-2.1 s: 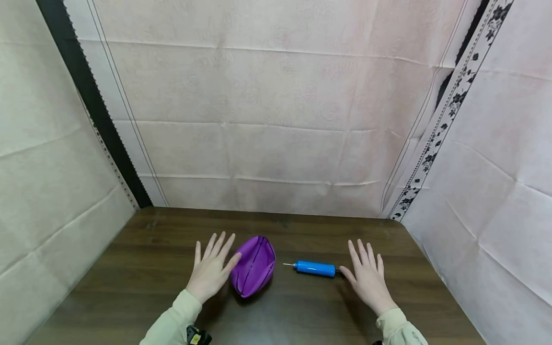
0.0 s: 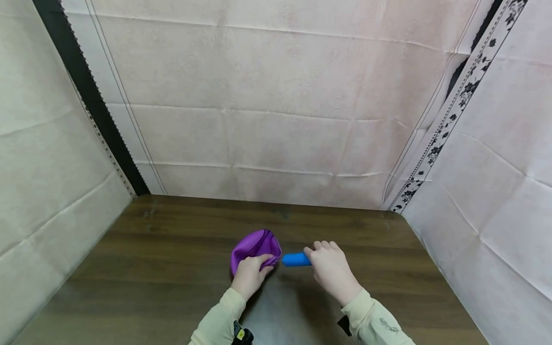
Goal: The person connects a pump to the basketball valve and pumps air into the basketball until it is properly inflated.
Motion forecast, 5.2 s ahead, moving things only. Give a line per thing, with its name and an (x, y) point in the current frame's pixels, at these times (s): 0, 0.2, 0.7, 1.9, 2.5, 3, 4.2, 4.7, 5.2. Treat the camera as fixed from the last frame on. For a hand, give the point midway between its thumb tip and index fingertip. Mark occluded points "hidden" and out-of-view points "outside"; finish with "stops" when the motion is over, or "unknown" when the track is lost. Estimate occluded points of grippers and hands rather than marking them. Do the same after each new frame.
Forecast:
blue hand pump: (303, 259) (298, 260) (288, 259) (278, 258) (296, 266) (302, 267) (293, 262) (286, 259) (280, 261)
right hand: (312, 260) (305, 261) (292, 262) (278, 262) (297, 273) (302, 274) (293, 265) (289, 261) (284, 263)

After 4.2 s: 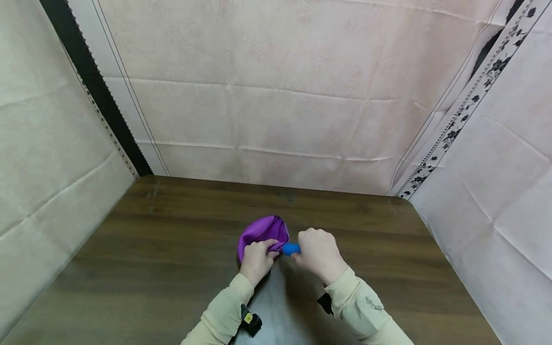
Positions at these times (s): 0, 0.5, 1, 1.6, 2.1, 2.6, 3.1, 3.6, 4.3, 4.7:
purple deflated basketball: (263, 237) (266, 236) (266, 234) (266, 236) (266, 228) (247, 225) (238, 261) stops
blue hand pump: (298, 250) (290, 247) (285, 249) (284, 249) (296, 246) (277, 247) (285, 255) (288, 256) (287, 251) (284, 249)
left hand: (277, 247) (277, 248) (276, 249) (275, 254) (275, 239) (253, 232) (283, 255) (298, 259) (295, 251) (293, 249)
right hand: (298, 253) (294, 249) (289, 250) (286, 253) (295, 253) (274, 253) (281, 262) (302, 251) (341, 238) (336, 236)

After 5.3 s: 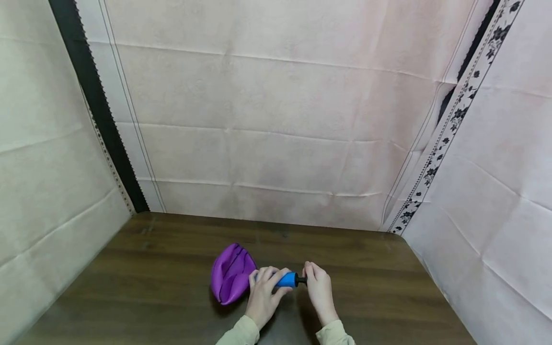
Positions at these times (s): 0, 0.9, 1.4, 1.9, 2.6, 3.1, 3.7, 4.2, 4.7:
right hand: (303, 269) (336, 263) (305, 270) (338, 261) (303, 267) (340, 257) (303, 264) (343, 258) (325, 275)

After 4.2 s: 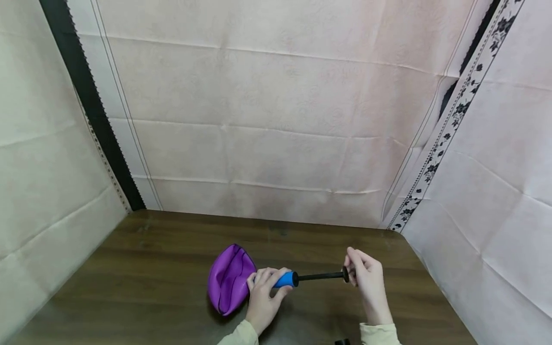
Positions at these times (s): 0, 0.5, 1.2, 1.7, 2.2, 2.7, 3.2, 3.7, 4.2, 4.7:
right hand: (341, 257) (322, 275) (328, 275) (313, 279) (336, 268) (308, 274) (325, 262) (302, 267) (333, 260) (296, 264)

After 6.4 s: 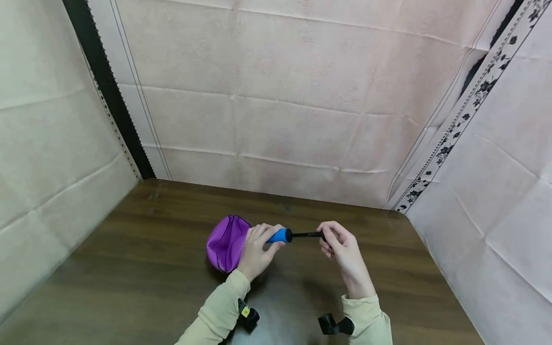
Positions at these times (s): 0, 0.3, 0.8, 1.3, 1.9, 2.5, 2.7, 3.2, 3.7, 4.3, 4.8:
right hand: (317, 228) (299, 229) (325, 226) (298, 236) (316, 231) (325, 231) (314, 233) (312, 234) (296, 236) (319, 233) (304, 234)

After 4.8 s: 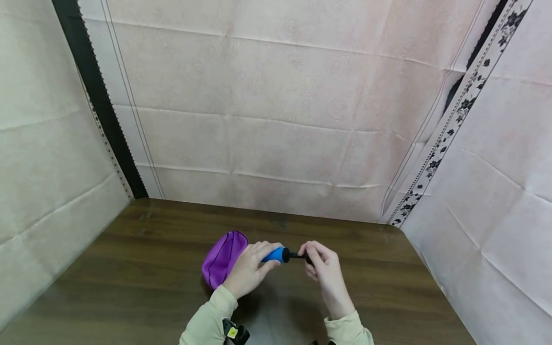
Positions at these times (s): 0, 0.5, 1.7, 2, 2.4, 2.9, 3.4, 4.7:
right hand: (302, 248) (308, 246) (292, 252) (313, 247) (295, 251) (321, 248) (289, 256) (320, 249)

